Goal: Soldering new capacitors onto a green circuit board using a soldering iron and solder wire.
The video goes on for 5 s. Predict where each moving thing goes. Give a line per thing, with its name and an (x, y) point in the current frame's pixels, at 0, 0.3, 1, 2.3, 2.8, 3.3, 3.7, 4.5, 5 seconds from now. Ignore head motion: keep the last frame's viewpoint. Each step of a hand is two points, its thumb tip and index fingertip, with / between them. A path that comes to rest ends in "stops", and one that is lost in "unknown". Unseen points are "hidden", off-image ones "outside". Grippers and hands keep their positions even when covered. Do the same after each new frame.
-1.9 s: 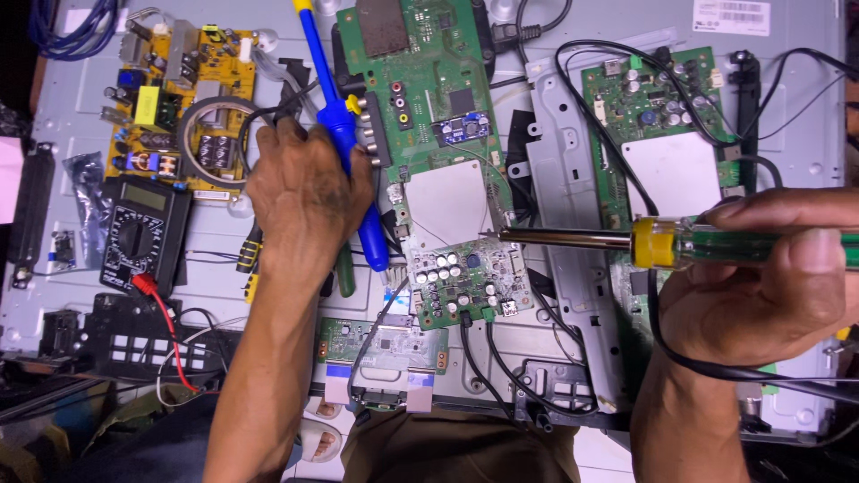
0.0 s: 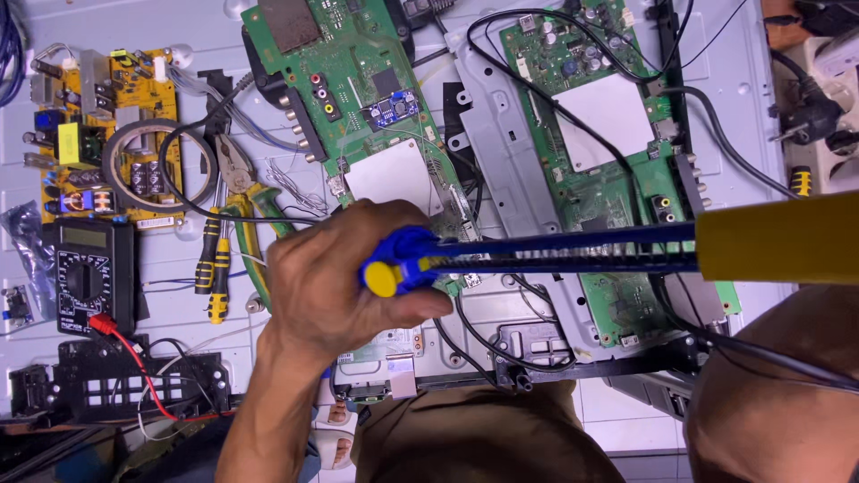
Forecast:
blue and yellow desoldering pump: (419, 258) (256, 206) (320, 143) (361, 162) (355, 159) (360, 158) (352, 152) (356, 169) (356, 169)
soldering iron with clear handle: hidden (786, 236) (549, 320) (518, 319) (519, 319) (509, 310) (522, 301) (528, 313) (529, 311)
left hand: (437, 301)/(411, 219) (270, 245)/(265, 165) (277, 185)/(345, 93) (327, 209)/(381, 135) (322, 209)/(375, 135) (330, 209)/(380, 131) (320, 205)/(387, 108) (317, 225)/(392, 113) (317, 229)/(393, 115)

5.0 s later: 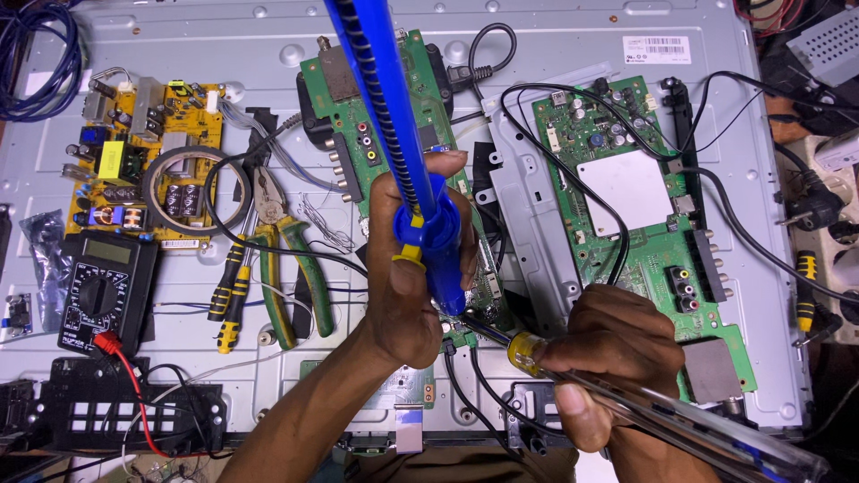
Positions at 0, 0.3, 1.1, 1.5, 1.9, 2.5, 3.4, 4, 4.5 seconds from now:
blue and yellow desoldering pump: (425, 219) (423, 219) (415, 217) (428, 223) (446, 273) (372, 290) (347, 227) (347, 226) (323, 226)
soldering iron with clear handle: (570, 373) (570, 374) (570, 377) (570, 377) (582, 380) (610, 368) (618, 308) (611, 296) (619, 273)
left hand: (399, 275)/(454, 170) (398, 276)/(449, 171) (389, 278)/(442, 165) (406, 276)/(456, 174) (445, 331)/(462, 234) (409, 338)/(403, 212) (394, 247)/(371, 174) (394, 241)/(368, 175) (379, 238)/(355, 176)
right hand: (566, 387)/(539, 358) (564, 388)/(540, 359) (564, 391)/(540, 363) (565, 391)/(541, 363) (581, 395)/(554, 367) (616, 384)/(582, 356) (636, 306)/(622, 289) (624, 297)/(609, 276) (632, 287)/(622, 242)

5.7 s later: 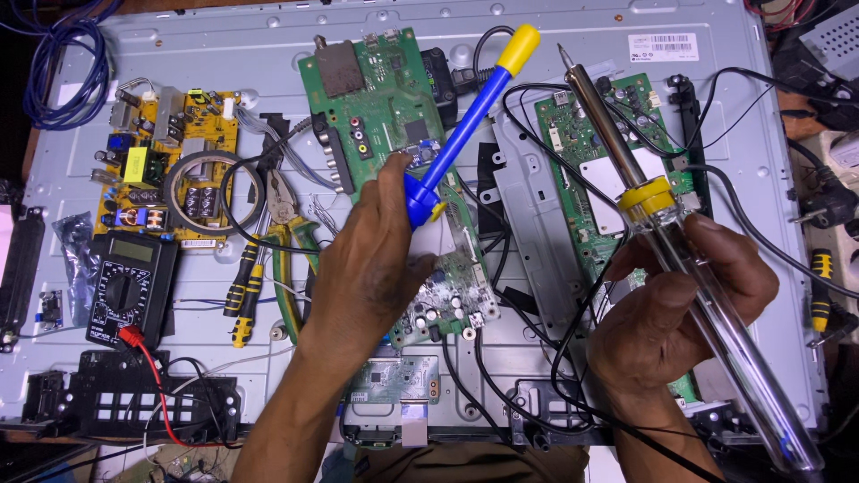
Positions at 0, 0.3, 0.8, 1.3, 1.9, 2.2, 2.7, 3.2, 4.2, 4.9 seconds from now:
blue and yellow desoldering pump: (420, 197) (398, 195) (380, 198) (372, 215) (424, 282) (438, 286) (422, 274) (362, 257) (366, 263) (376, 256)
soldering iron with clear handle: (668, 244) (667, 272) (680, 275) (653, 205) (635, 226) (695, 180) (728, 169) (512, 221) (496, 212) (491, 213)
left hand: (429, 262)/(410, 162) (425, 261)/(390, 172) (431, 213)/(379, 160) (421, 234)/(376, 209) (445, 309)/(428, 280) (439, 316)/(429, 280) (435, 306)/(425, 271) (423, 284)/(394, 269) (432, 286)/(395, 272) (429, 285)/(405, 266)
right hand: (684, 284)/(704, 234) (698, 302)/(698, 257) (725, 298)/(719, 262) (692, 210)/(677, 184) (645, 207)/(629, 193) (720, 185)/(710, 156) (725, 196)/(755, 147) (484, 253)/(489, 224) (452, 299)/(472, 238) (462, 293)/(469, 238)

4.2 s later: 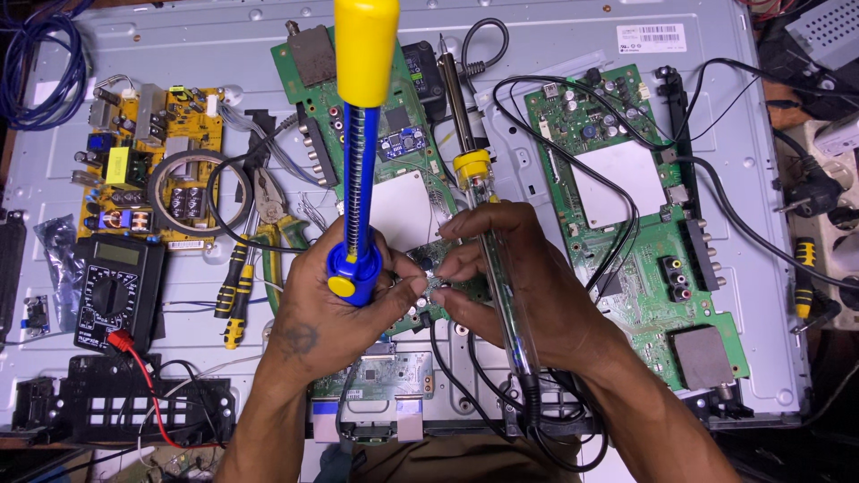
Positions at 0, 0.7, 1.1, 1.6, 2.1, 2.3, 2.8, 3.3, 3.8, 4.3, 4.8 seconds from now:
blue and yellow desoldering pump: (354, 262) (364, 254) (362, 255) (365, 255) (356, 254) (369, 257) (376, 261) (385, 262) (390, 262) (396, 262) (399, 264)
soldering iron with clear handle: (483, 208) (479, 209) (486, 208) (493, 203) (517, 191) (539, 199) (602, 268) (551, 303) (534, 307) (510, 310) (509, 308)
left hand: (422, 283)/(384, 270) (419, 282)/(393, 264) (427, 282)/(390, 266) (425, 289)/(392, 268) (412, 294)/(377, 273) (403, 299)/(385, 267) (407, 294)/(384, 269) (407, 295)/(389, 267) (409, 292)/(394, 249) stops
right hand: (441, 296)/(460, 235) (451, 290)/(457, 235) (452, 288)/(461, 233) (452, 285)/(465, 219) (492, 244)/(497, 195) (535, 226)/(532, 173) (634, 281)/(605, 255) (551, 316)/(521, 302) (535, 322)/(512, 316) (504, 328)/(491, 319) (502, 326)/(490, 315)

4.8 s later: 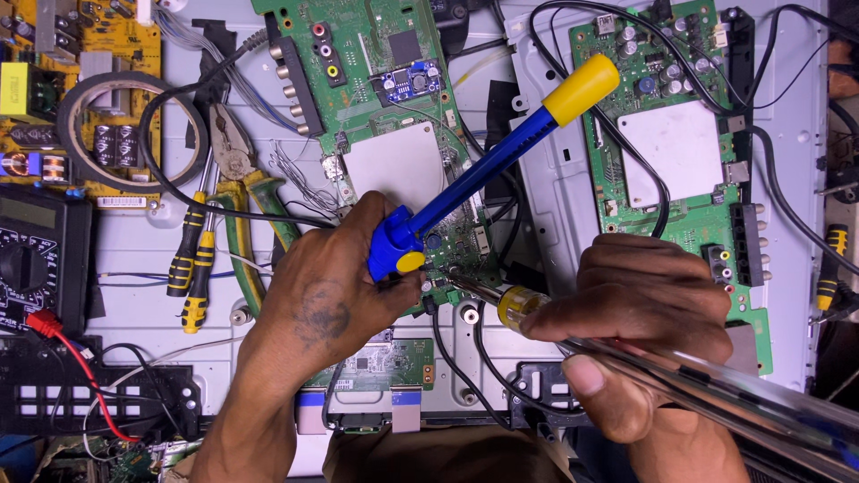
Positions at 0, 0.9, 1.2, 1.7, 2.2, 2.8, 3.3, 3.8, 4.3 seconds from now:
blue and yellow desoldering pump: (401, 239) (407, 239) (409, 236) (408, 239) (400, 236) (404, 239) (401, 238) (397, 238) (366, 225)
soldering iron with clear handle: (570, 330) (566, 336) (569, 339) (570, 338) (570, 337) (570, 340) (551, 354) (620, 331) (599, 292)
left hand: (413, 282)/(395, 219) (414, 284)/(402, 216) (418, 285)/(402, 222) (415, 281)/(405, 220) (406, 284)/(396, 221) (404, 289)/(403, 223) (402, 286)/(401, 225) (404, 285)/(398, 227) (396, 264)/(381, 223)
right hand: (574, 366)/(534, 328) (571, 375)/(527, 337) (570, 374)/(527, 334) (572, 371)/(526, 333) (575, 374)/(530, 335) (573, 378)/(529, 335) (549, 392)/(512, 342) (642, 367)/(584, 325) (614, 308)/(570, 285)

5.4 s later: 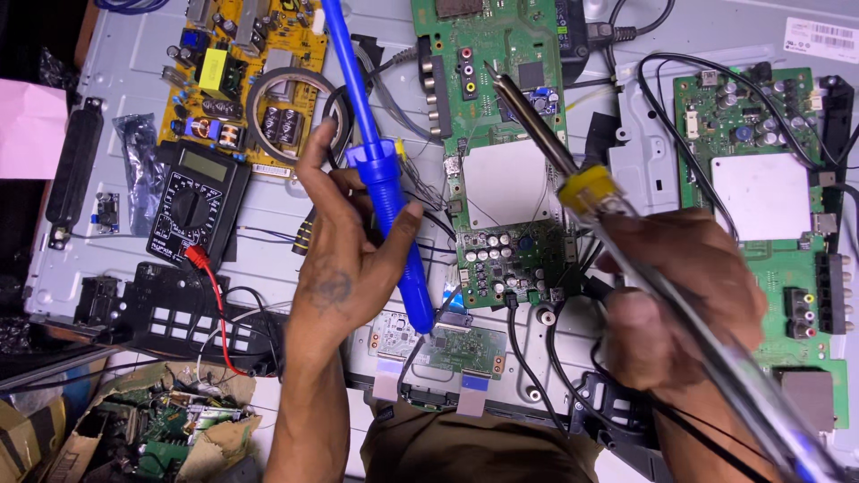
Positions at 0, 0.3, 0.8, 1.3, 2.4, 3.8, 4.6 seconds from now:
blue and yellow desoldering pump: (374, 161) (425, 163) stops
soldering iron with clear handle: (617, 232) (576, 208) (632, 205) (639, 206) (606, 210) (710, 244) (678, 230)
black and yellow screwdriver: (310, 219) (310, 219) (310, 219) (310, 219) (264, 224) (589, 267) (625, 227)
left hand: (413, 207)/(334, 126) (428, 219)/(374, 145) (451, 279)/(436, 222) (347, 259)/(333, 237) (301, 257)/(300, 248) (479, 310)/(446, 305) (478, 288)/(465, 280)
right hand: (635, 296)/(625, 248) (571, 273)/(582, 218) (622, 270)/(648, 204) (637, 282)/(652, 202) (607, 277)/(618, 213) (727, 218)/(694, 253) (675, 207)/(650, 236)

